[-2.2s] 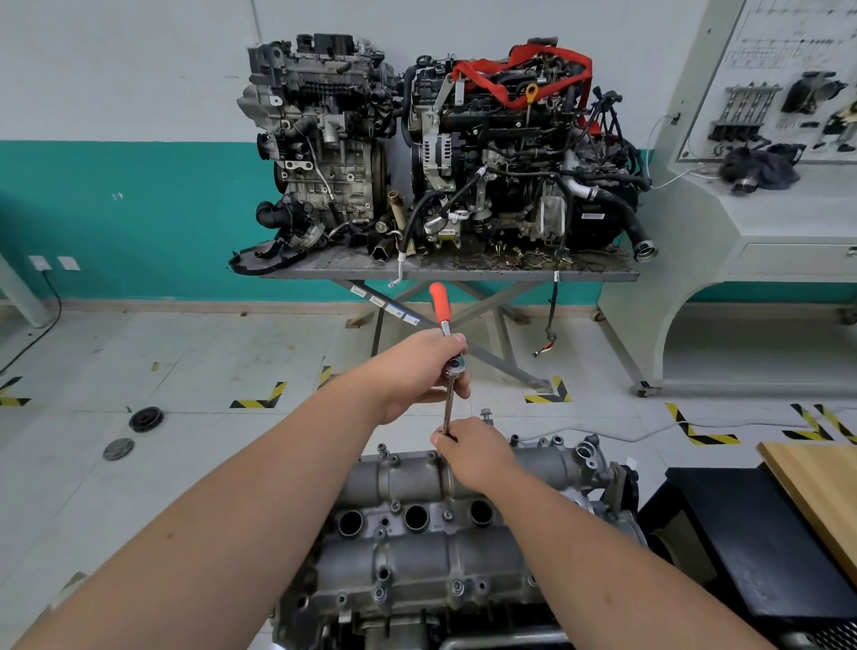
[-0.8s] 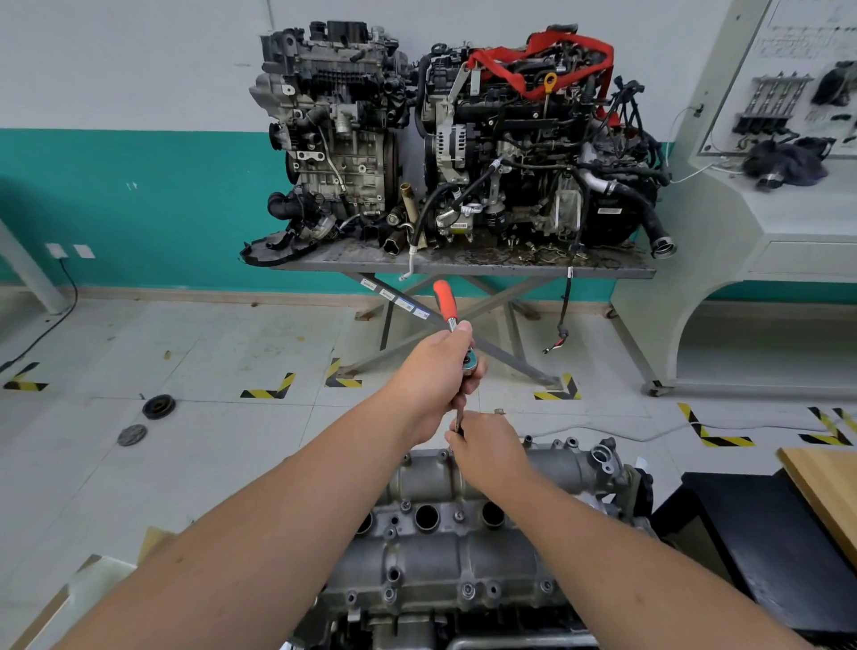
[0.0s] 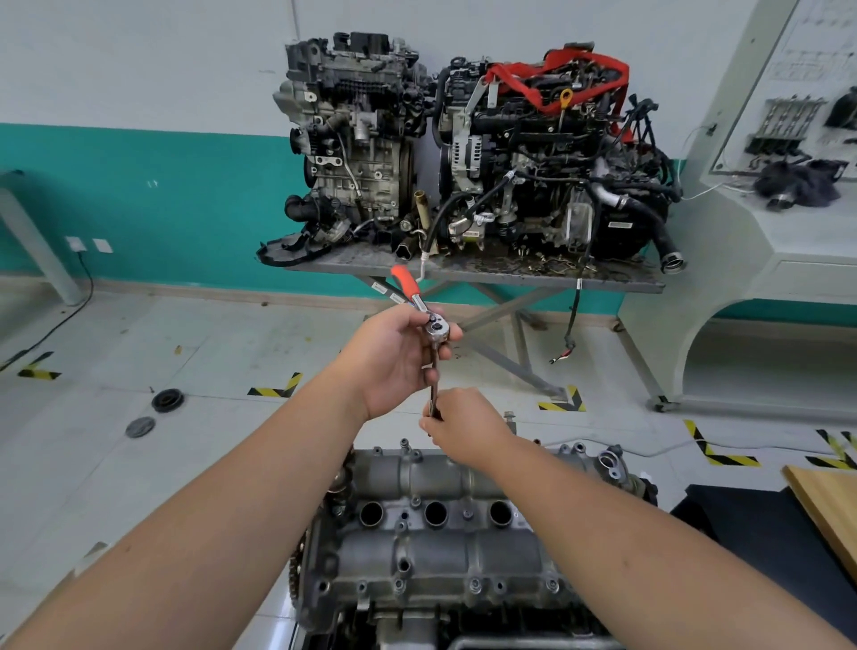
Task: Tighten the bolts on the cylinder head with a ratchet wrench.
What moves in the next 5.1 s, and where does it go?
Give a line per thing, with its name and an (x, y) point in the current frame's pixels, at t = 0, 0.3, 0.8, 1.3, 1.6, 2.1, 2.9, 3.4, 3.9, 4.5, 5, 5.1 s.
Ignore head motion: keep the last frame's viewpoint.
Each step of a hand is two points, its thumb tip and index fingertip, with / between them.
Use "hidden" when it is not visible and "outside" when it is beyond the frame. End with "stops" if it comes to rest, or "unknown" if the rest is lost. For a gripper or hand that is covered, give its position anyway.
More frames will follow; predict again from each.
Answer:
red-handled ratchet wrench with extension bar: (423, 308) (401, 314) (395, 316) (440, 333) (453, 368) (362, 366) (445, 327) (413, 372) (354, 336) (439, 339) (393, 387) (352, 379)
left hand: (428, 324)/(443, 319) (402, 335)/(411, 329) (408, 334)/(406, 333) (431, 338)/(416, 358) (442, 365)/(420, 361) (385, 317)/(419, 319) (411, 428)/(401, 440) (408, 423)/(391, 440) (408, 421)/(396, 438) (410, 423)/(390, 440) (394, 429)/(386, 431) (402, 420)/(391, 430)
right hand: (426, 417)/(432, 431) (400, 421)/(406, 428) (400, 428)/(406, 436) (405, 432)/(411, 447) (401, 430)/(414, 443) (430, 359)/(420, 371) (394, 318)/(393, 327) (373, 347)/(371, 322) (366, 337)/(379, 352) (389, 330)/(374, 316) (383, 353)/(363, 346) (368, 349)/(361, 339)

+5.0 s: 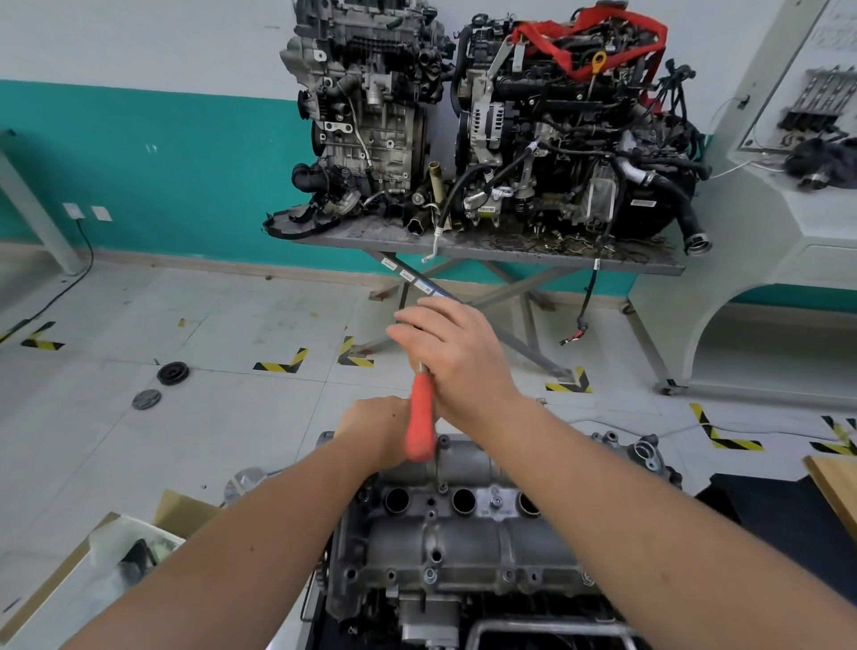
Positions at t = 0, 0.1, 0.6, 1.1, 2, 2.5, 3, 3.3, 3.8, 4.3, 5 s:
red-handled ratchet wrench with extension bar: (423, 371) (381, 362) (398, 302) (474, 322) (370, 345) (440, 297) (472, 331) (432, 374) (396, 372) (389, 362) (480, 317)
left hand: (420, 413)/(411, 415) (429, 404)/(417, 414) (436, 407)/(420, 418) (438, 408)/(410, 428) (418, 403)/(413, 411) (439, 406)/(417, 425) (438, 404)/(412, 429) (409, 414)/(403, 426) unknown
right hand: (419, 336)/(398, 328) (405, 331)/(394, 320) (406, 312)/(404, 334) (415, 320)/(449, 328) (374, 348)/(386, 319) (417, 319)/(415, 311) (434, 305)/(416, 305) (409, 353)/(396, 336) (401, 365)/(392, 323) (387, 359)/(396, 342) (434, 328)/(430, 316)

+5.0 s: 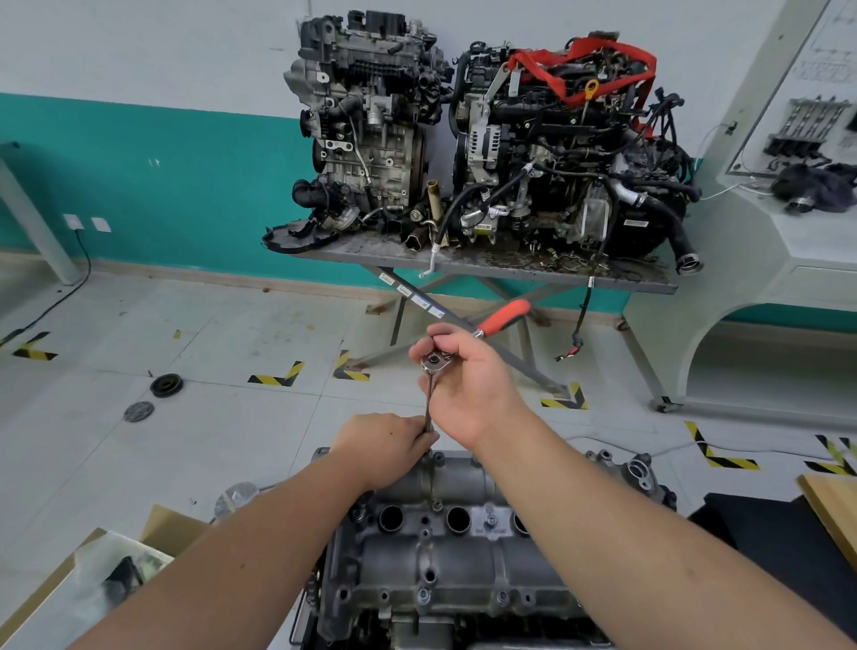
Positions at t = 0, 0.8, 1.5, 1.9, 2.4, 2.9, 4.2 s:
red-handled ratchet wrench with extension bar: (475, 335) (379, 376) (462, 321) (472, 345) (419, 399) (392, 386) (469, 342)
left hand: (433, 425)/(412, 439) (429, 425)/(412, 435) (434, 426)/(412, 442) (435, 426)/(414, 442) (412, 431)/(405, 434) (435, 423)/(418, 438) (433, 426)/(415, 436)
right hand: (431, 346)/(426, 334) (383, 373)/(381, 338) (423, 338)/(430, 324) (426, 361)/(447, 344) (427, 369)/(397, 354) (396, 377)/(365, 343) (416, 362)/(440, 340)

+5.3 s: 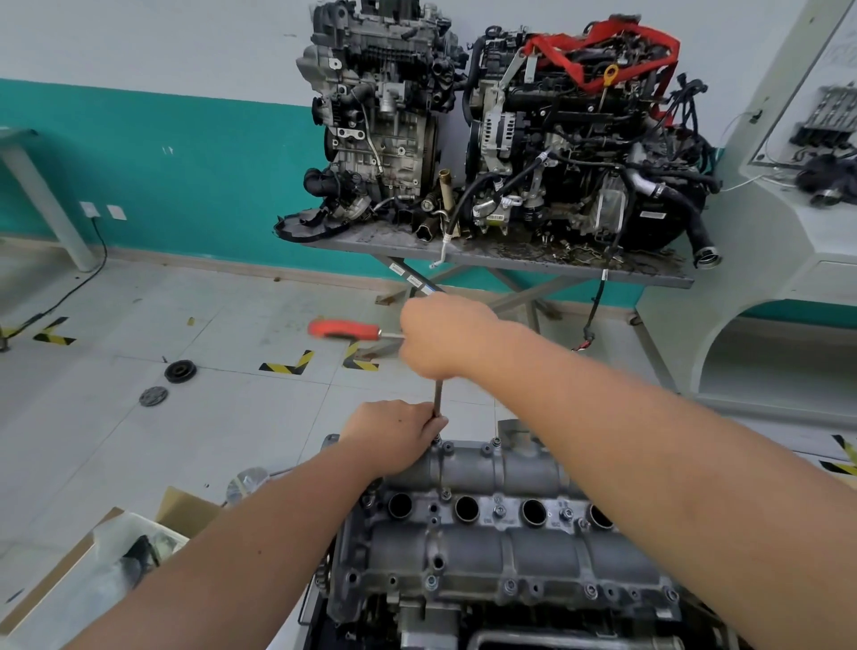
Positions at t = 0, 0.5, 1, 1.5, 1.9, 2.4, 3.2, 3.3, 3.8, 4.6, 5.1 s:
red-handled ratchet wrench with extension bar: (390, 335) (473, 313) (477, 341) (422, 387) (400, 374) (482, 319) (460, 368) (458, 368) (395, 405) (475, 335) (450, 376)
left hand: (440, 415)/(419, 427) (441, 416)/(419, 429) (444, 416)/(425, 428) (424, 422)/(422, 415) (441, 414)/(423, 426) (442, 418)/(421, 430) (436, 417)/(416, 426) (440, 417)/(417, 427) (422, 413)/(424, 404) (443, 418)/(423, 428) (426, 421)/(411, 434)
right hand: (415, 339)/(421, 350) (427, 323)/(423, 320) (425, 354)/(444, 338) (430, 359)/(408, 343) (400, 370)/(384, 342) (443, 323)/(458, 307) (432, 360)/(425, 336) (437, 364)/(426, 338) (407, 377)/(400, 384) (428, 365)/(459, 338) (424, 361)/(413, 346)

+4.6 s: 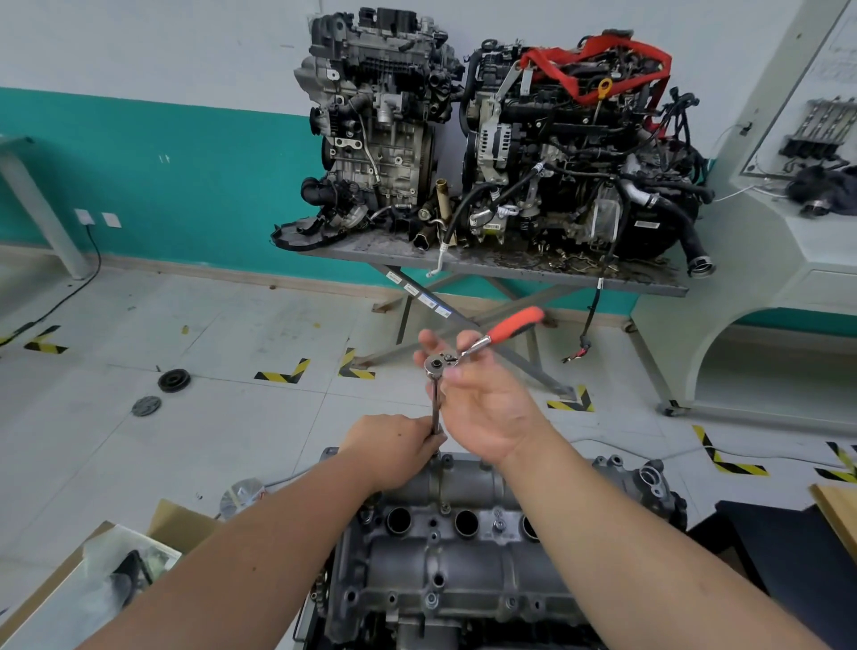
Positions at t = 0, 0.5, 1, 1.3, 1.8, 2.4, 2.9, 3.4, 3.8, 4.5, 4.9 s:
red-handled ratchet wrench with extension bar: (475, 347) (450, 388) (427, 401) (414, 403) (459, 322) (469, 371) (423, 412) (400, 331) (484, 337) (407, 345) (474, 319)
left hand: (443, 430)/(422, 440) (425, 433)/(410, 446) (426, 431)/(411, 433) (439, 434)/(421, 441) (443, 431)/(426, 439) (440, 429)/(415, 445) (409, 438)/(403, 448) (441, 431)/(420, 439) (442, 430)/(417, 445) (445, 432)/(427, 440) (440, 427)/(416, 445)
right hand: (429, 378)/(460, 351) (424, 374)/(414, 359) (429, 387)/(377, 366) (411, 392)/(434, 383) (431, 341)/(420, 333) (432, 369)/(431, 353) (423, 384)/(399, 370) (409, 352)/(413, 364) (444, 336)/(455, 337) (419, 368)/(410, 383) (448, 322)/(439, 323)

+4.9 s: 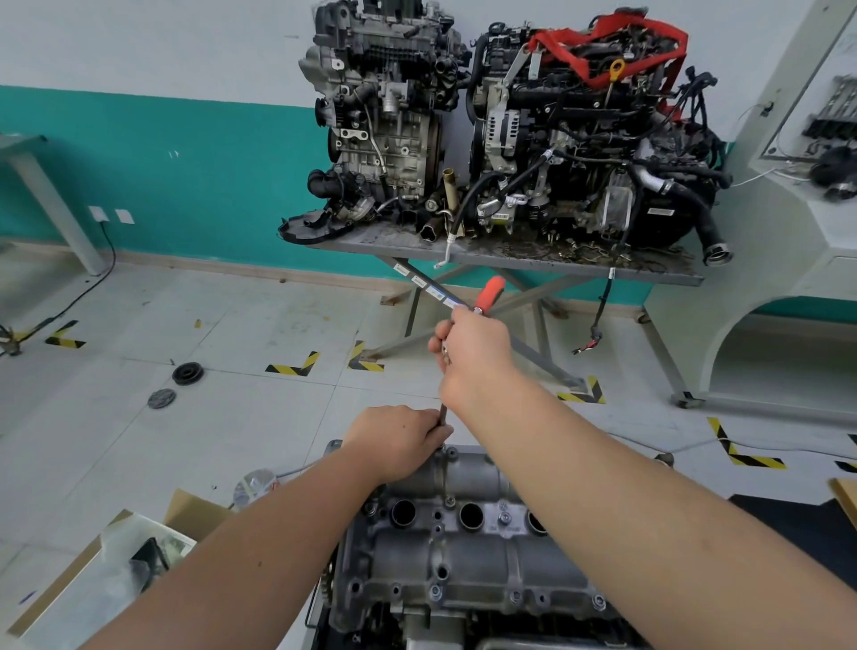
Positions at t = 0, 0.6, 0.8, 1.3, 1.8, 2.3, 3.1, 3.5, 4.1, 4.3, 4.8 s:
red-handled ratchet wrench with extension bar: (478, 311) (443, 307) (420, 315) (453, 309) (446, 308) (450, 308) (386, 345) (421, 316) (480, 351) (468, 364) (443, 398)
right hand: (451, 314)/(442, 316) (427, 319)/(419, 324) (409, 313)/(403, 329) (427, 310)/(414, 320) (432, 312)/(423, 325) (438, 314)/(429, 322) (381, 348)/(402, 352) (421, 322)/(414, 335) (436, 376)/(467, 352) (440, 369)/(438, 356) (425, 389)/(403, 377)

